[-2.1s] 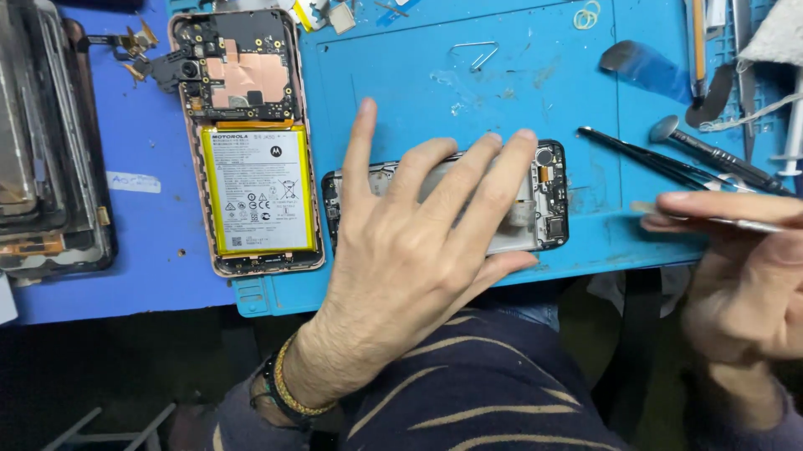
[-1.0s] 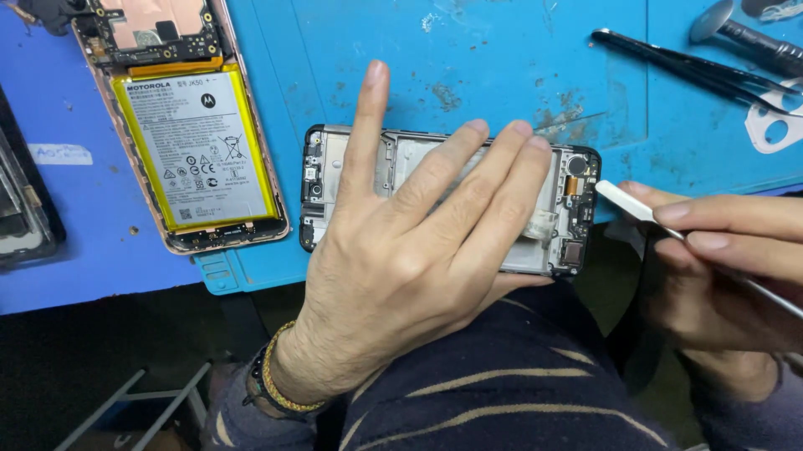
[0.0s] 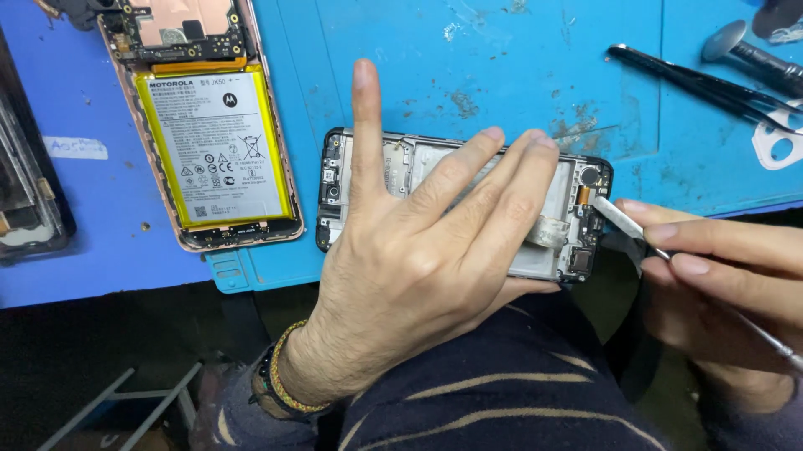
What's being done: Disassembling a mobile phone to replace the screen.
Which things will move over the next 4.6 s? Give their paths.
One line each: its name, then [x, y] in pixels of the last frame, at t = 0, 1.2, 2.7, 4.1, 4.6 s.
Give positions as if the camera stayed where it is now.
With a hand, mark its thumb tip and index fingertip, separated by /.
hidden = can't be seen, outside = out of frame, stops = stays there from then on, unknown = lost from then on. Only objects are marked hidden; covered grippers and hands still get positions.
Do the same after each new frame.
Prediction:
metal pry spatula: [709, 291] [696, 312] [746, 289] [738, 240] [738, 243]
left hand: [554, 253]/[540, 137] [545, 241]/[545, 150] [532, 224]/[584, 157] [601, 278]/[567, 124] [551, 281]/[558, 145]
right hand: [658, 246]/[666, 246] [654, 271]/[666, 248] [713, 277]/[749, 254] [717, 235]/[716, 228] [698, 234]/[721, 229]

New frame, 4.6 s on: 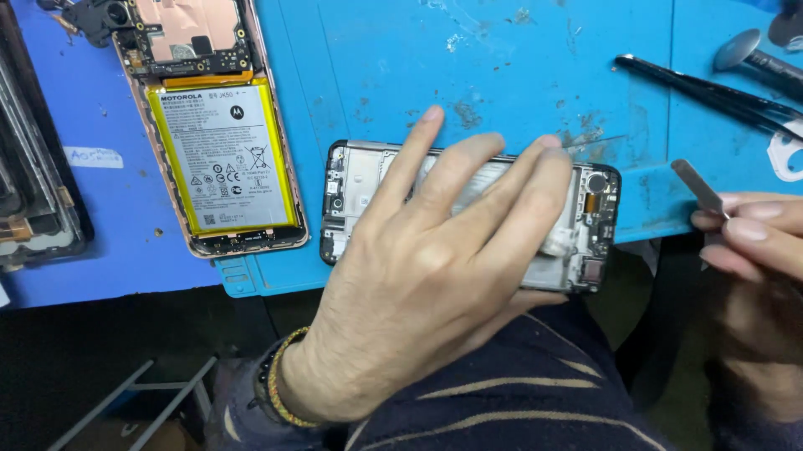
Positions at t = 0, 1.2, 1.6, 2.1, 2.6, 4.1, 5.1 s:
black phone display assembly with cracked screen: [469, 215] [489, 230] [482, 228] [476, 228] [483, 234] [488, 236] [479, 244]
metal pry spatula: [759, 251] [785, 213] [776, 221] [765, 152] [779, 125] [776, 156] outside
left hand: [557, 292]/[568, 155] [556, 241]/[593, 186] [554, 241]/[582, 188] [556, 242]/[580, 188] [564, 254]/[590, 203] [562, 251]/[587, 206] [529, 315]/[569, 206]
right hand: [716, 241]/[741, 235] outside/[758, 200] [763, 232]/[745, 213] [761, 147]/[771, 84] [777, 117]/[766, 65] outside/[753, 147] outside

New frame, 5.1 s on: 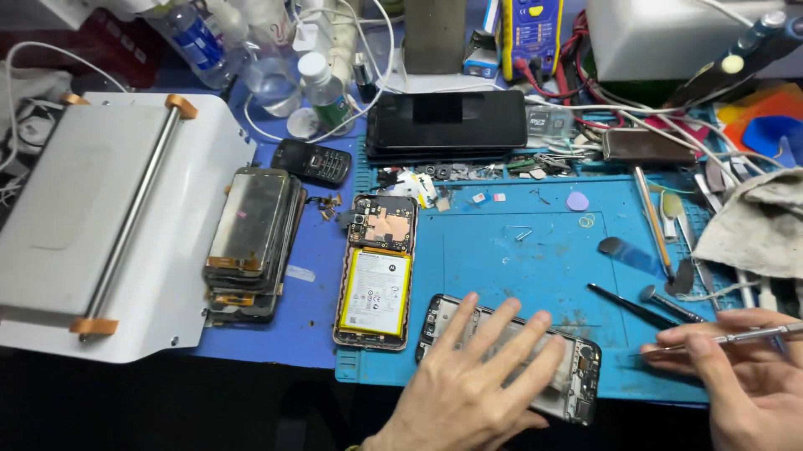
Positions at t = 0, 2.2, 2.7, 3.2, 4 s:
black phone display assembly with cracked screen: [508, 358] [566, 439] [544, 424] stops
metal pry spatula: [740, 336] [746, 372] [704, 388] [668, 401] [623, 403]
left hand: [536, 416]/[551, 340] outside outside outside outside
right hand: [708, 336]/[730, 314] [708, 366]/[739, 350] unknown

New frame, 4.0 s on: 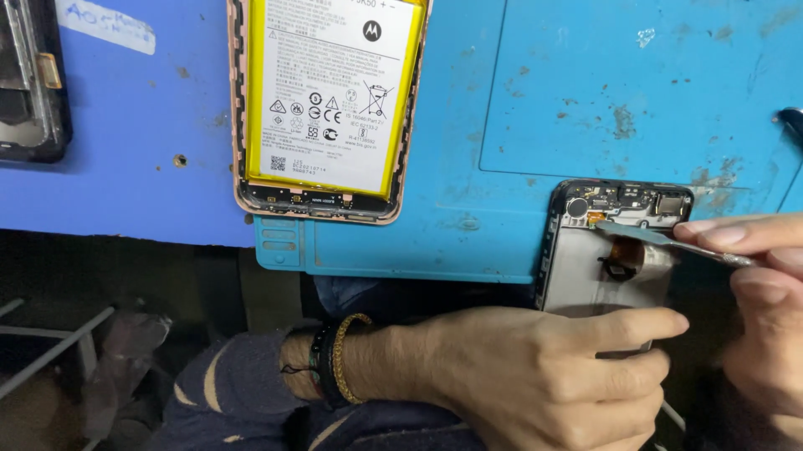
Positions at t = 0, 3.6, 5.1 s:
black phone display assembly with cracked screen: [609, 288] [619, 299] [612, 322]
metal pry spatula: [721, 257] outside outside
black curved tweezers: [792, 124] hidden outside
left hand: [624, 447]/[605, 396] [647, 445]/[659, 410] [610, 388]/[658, 383]
right hand: [772, 270]/[728, 269] [742, 295]/[770, 308] outside

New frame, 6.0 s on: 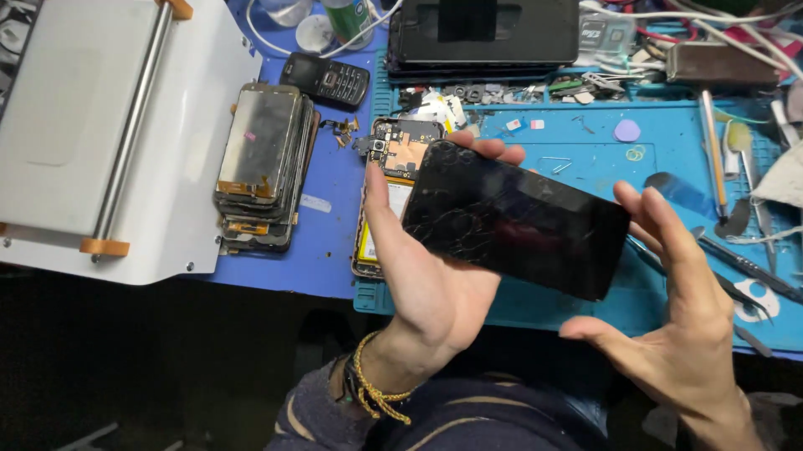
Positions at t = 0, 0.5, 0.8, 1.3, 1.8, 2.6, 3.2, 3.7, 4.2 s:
black phone display assembly with cracked screen: [516, 219] [531, 231] [534, 234] [531, 238] [557, 258] [529, 331] [560, 385] [553, 365] [550, 360]
left hand: [368, 166]/[468, 138] [383, 168]/[487, 165] [380, 172]/[494, 174] [374, 182]/[499, 177] [575, 381]/[572, 203] [461, 238]/[602, 273] [508, 316]/[634, 376] [490, 309]/[612, 360] [491, 311]/[617, 359]
right hand: [563, 307]/[650, 192] [562, 310]/[656, 215] [563, 311]/[653, 228] [562, 309]/[650, 239] [569, 312]/[661, 254] [794, 315]/outside [788, 260]/outside outside [717, 343]/[744, 288]

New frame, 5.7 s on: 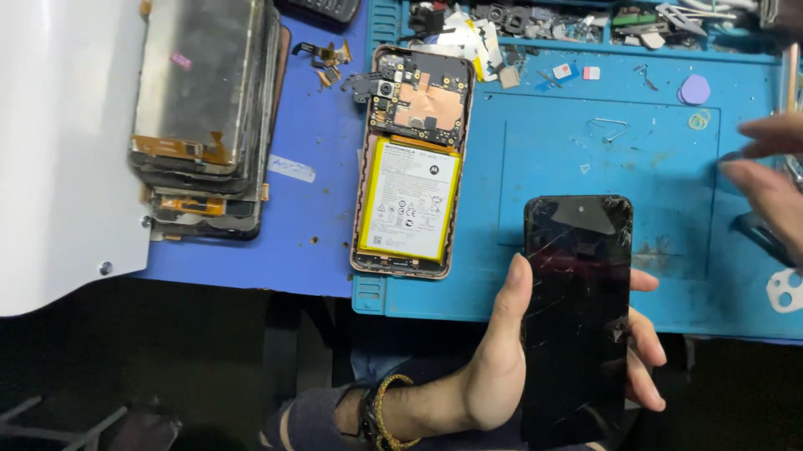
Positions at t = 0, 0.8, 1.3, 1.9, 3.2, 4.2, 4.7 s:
black phone display assembly with cracked screen: [577, 319] [629, 323] [630, 318] [628, 316] [628, 317] [632, 330] [635, 333]
double-edge razor blade: [450, 43] [450, 43] [458, 58] [459, 60] [545, 11] [611, 56] [581, 63]
left hand: [501, 273]/[623, 315] [566, 280]/[678, 334] [563, 287]/[662, 347] [561, 275]/[671, 333] [564, 276]/[676, 329] [564, 288]/[676, 343] [568, 296]/[672, 356]
right hand: [731, 168]/[745, 143] [491, 75]/[483, 45] [505, 59]/[503, 30] [509, 75]/[487, 45] [574, 33]/[574, 23] [661, 69]/[654, 61] [629, 53]/[626, 38]

